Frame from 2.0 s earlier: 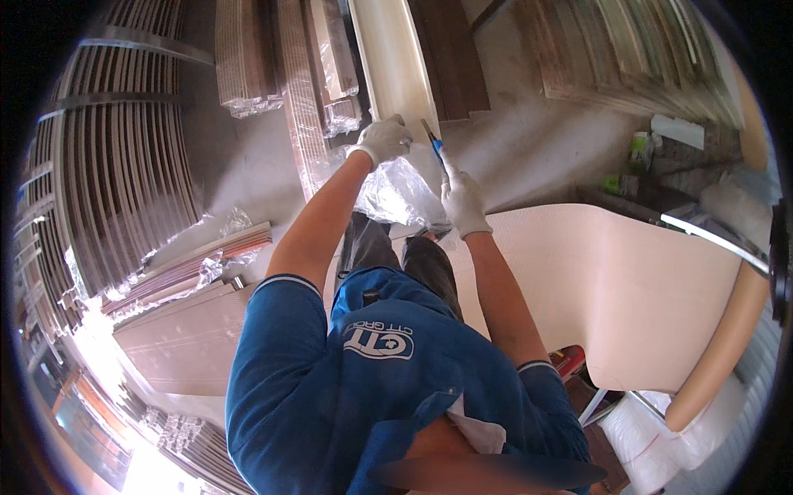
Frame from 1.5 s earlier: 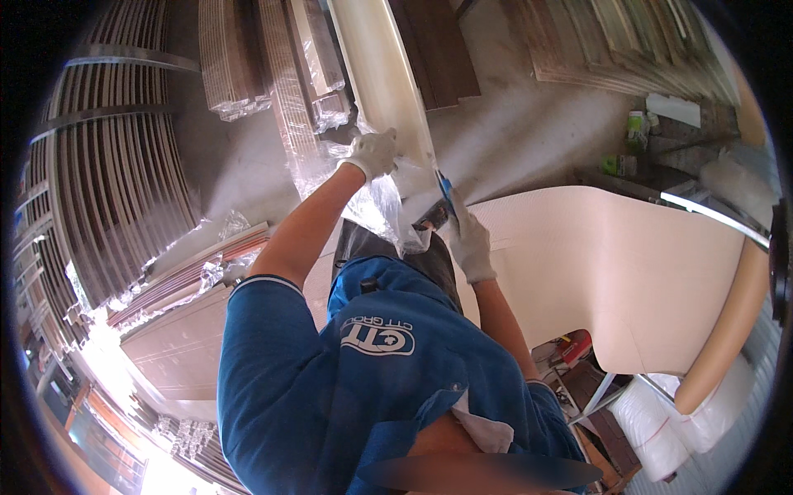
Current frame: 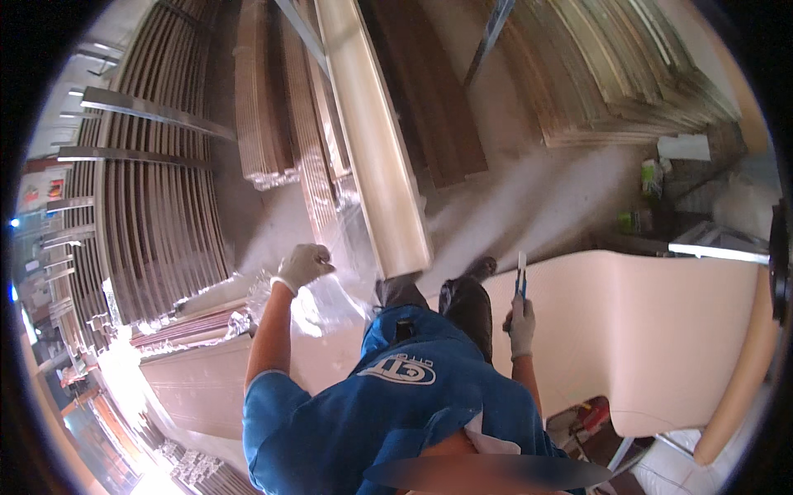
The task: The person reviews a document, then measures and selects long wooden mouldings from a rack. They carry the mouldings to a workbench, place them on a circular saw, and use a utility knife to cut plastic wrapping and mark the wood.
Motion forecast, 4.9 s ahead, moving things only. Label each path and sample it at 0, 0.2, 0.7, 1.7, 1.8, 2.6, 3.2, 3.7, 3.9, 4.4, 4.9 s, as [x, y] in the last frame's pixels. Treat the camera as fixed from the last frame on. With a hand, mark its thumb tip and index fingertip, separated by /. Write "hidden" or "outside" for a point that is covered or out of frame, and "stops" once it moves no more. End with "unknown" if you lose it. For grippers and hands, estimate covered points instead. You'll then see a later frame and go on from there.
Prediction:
blue utility knife: [520, 282] [551, 259] [614, 187] [596, 59] [595, 54] outside outside outside outside outside outside
crumpled clear plastic wrap: [320, 303] [418, 295] [567, 235] [507, 37] [499, 35] outside outside outside outside outside outside
left hand: [333, 270]/[328, 259] [467, 261]/[463, 245] [580, 248]/[572, 226] [512, 20]/[506, 19] [502, 18]/[497, 18] outside outside outside outside outside outside
right hand: [519, 296]/[513, 303] [551, 267]/[545, 280] [615, 200]/[611, 204] [600, 62]/[602, 68] [598, 57]/[599, 63] outside outside outside outside outside outside

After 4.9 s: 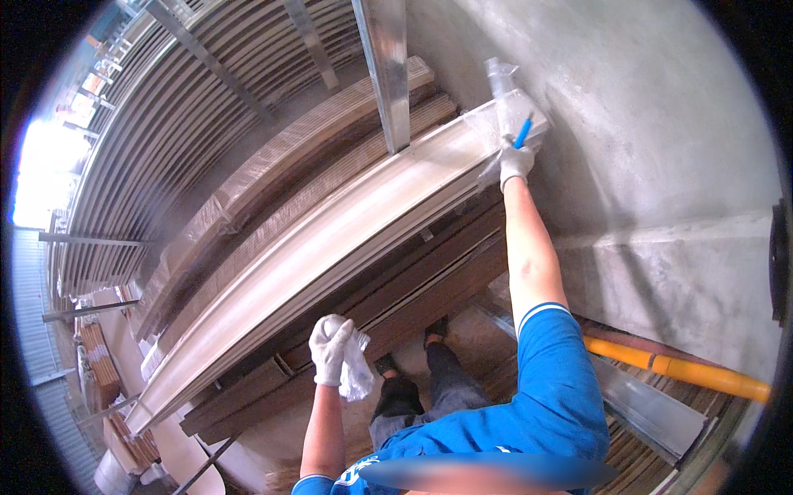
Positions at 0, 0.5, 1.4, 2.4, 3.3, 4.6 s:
blue utility knife: [523, 134] [436, 253] [530, 128] [472, 175] [522, 122] [535, 131]
crumpled clear plastic wrap: [354, 368] [378, 313] [323, 275] stops
clear plastic wrap piece: [502, 118] [409, 227] [364, 222] [369, 217] [362, 219] [361, 221]
left hand: [350, 326]/[341, 321] [394, 287]/[393, 258] [338, 236]/[328, 235] [344, 232]/[335, 230] [338, 237]/[328, 235] [338, 238]/[327, 237]
right hand: [500, 138]/[506, 143] [417, 268]/[413, 258] [528, 120]/[543, 113] [474, 162]/[493, 146] [516, 133]/[530, 121] [536, 119]/[534, 116]

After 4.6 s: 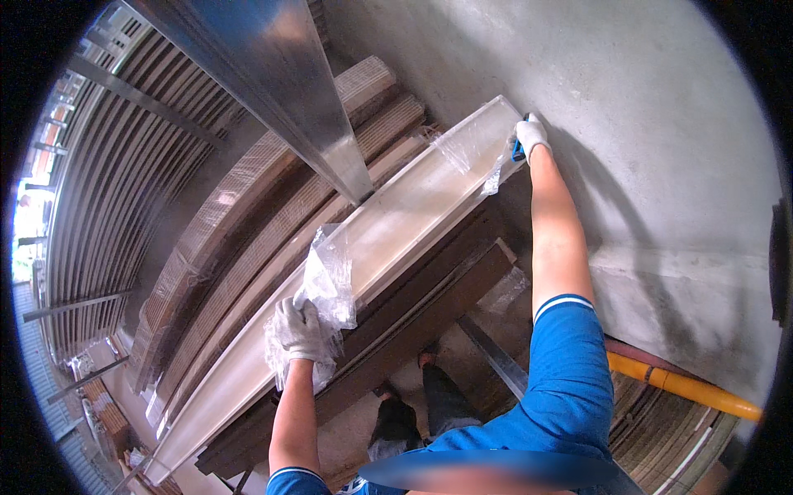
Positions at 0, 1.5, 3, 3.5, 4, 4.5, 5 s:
blue utility knife: [520, 139] [518, 163] outside outside outside [224, 485] outside
crumpled clear plastic wrap: [304, 344] [303, 337] outside outside outside outside outside
clear plastic wrap piece: [330, 278] [331, 278] outside outside outside [229, 491] outside
left hand: [307, 304]/[296, 303] [310, 297]/[297, 297] outside outside outside outside outside
right hand: [521, 125]/[518, 120] [496, 168]/[521, 167] outside outside outside [230, 490]/[223, 484] outside

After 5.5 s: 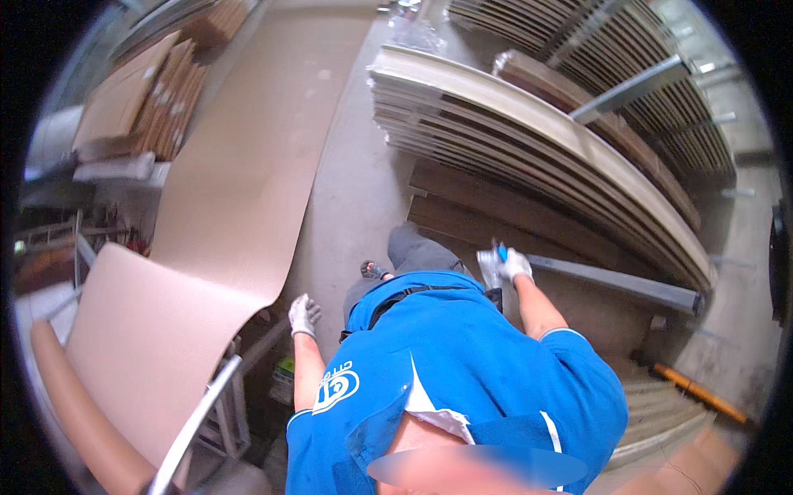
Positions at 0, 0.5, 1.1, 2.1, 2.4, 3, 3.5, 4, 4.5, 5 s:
blue utility knife: [502, 252] [516, 209] [510, 199] [496, 146] [504, 152] [491, 143] [393, 94] [438, 130] [518, 146] [465, 126]
long brown and cream wooden mouldings: [572, 139] [572, 139] [572, 139] [540, 129] [528, 128] [504, 115] [497, 97] [499, 103] [531, 119] [534, 111]
crumpled clear plastic wrap: [491, 270] [489, 203] [485, 173] stops
clear plastic wrap piece: [491, 262] [499, 203] [495, 177] stops
left hand: [306, 294]/[305, 295] [294, 154]/[294, 157] [356, 76]/[355, 79] [407, 70]/[395, 71] [404, 72]/[393, 72] [396, 69]/[388, 72] [401, 67]/[392, 72] [404, 60]/[393, 67] [398, 54]/[385, 56] [348, 60]/[342, 63]
right hand: [500, 264]/[507, 257] [510, 194]/[512, 200] [523, 182]/[515, 192] [509, 135]/[508, 147] [518, 139]/[514, 148] [499, 128]/[494, 137] [393, 95]/[396, 88] [441, 116]/[437, 124] [527, 132]/[520, 141] [472, 115]/[463, 120]

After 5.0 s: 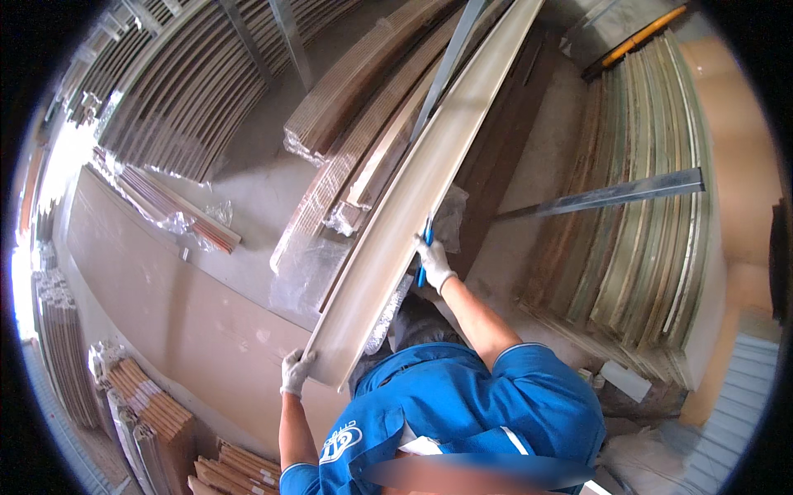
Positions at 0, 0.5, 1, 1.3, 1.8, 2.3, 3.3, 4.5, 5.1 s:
blue utility knife: [426, 247] [430, 246] [417, 308] [435, 283] [472, 261] [466, 190] [483, 218] [153, 399] [52, 303]
long brown and cream wooden mouldings: [434, 167] [408, 196] [408, 200] [422, 176] [441, 142] [436, 166] [446, 237] [191, 464] [88, 376]
left hand: [315, 353]/[313, 356] [301, 379]/[298, 380] [301, 304]/[295, 296] [365, 235]/[354, 229] [381, 214]/[371, 218] [354, 277]/[348, 282] [302, 464]/[290, 457] [189, 450]/[176, 443] [89, 386]/[84, 387]
right hand: [413, 235]/[417, 245] [423, 224]/[422, 224] [421, 308]/[411, 312] [435, 287]/[426, 288] [456, 256]/[456, 266] [459, 177]/[456, 182] [464, 212]/[452, 210] [197, 472]/[150, 443] [40, 307]/[35, 298]

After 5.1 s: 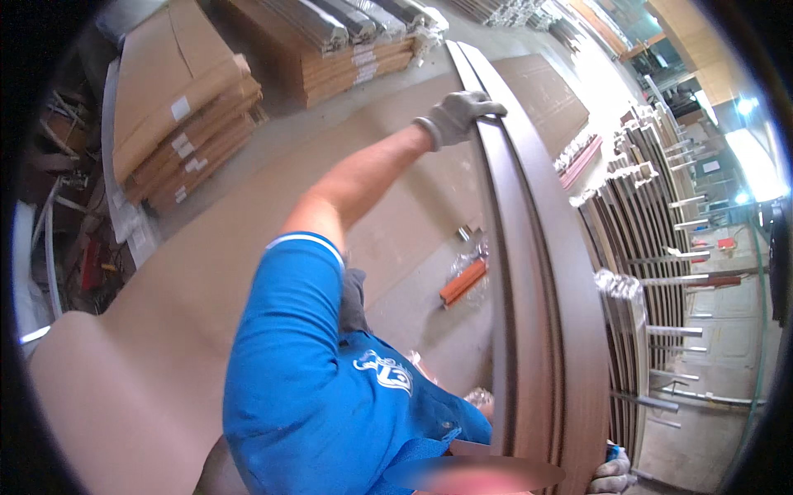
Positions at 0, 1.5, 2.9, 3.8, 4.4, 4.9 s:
blue utility knife: [612, 454] [696, 68] [643, 34] [635, 31] [635, 37] [628, 32]
long brown and cream wooden mouldings: [551, 297] [669, 63] [642, 45] [635, 41] [636, 47] [630, 40]
left hand: [496, 123]/[504, 112] [651, 26]/[651, 25] [642, 40]/[642, 38] [634, 35]/[635, 34] [633, 40]/[635, 39] [627, 35]/[629, 34]
right hand: [618, 477]/[634, 454] [695, 66]/[691, 65] [638, 33]/[640, 34] [632, 31]/[634, 32] [633, 37]/[634, 38] [626, 31]/[628, 33]

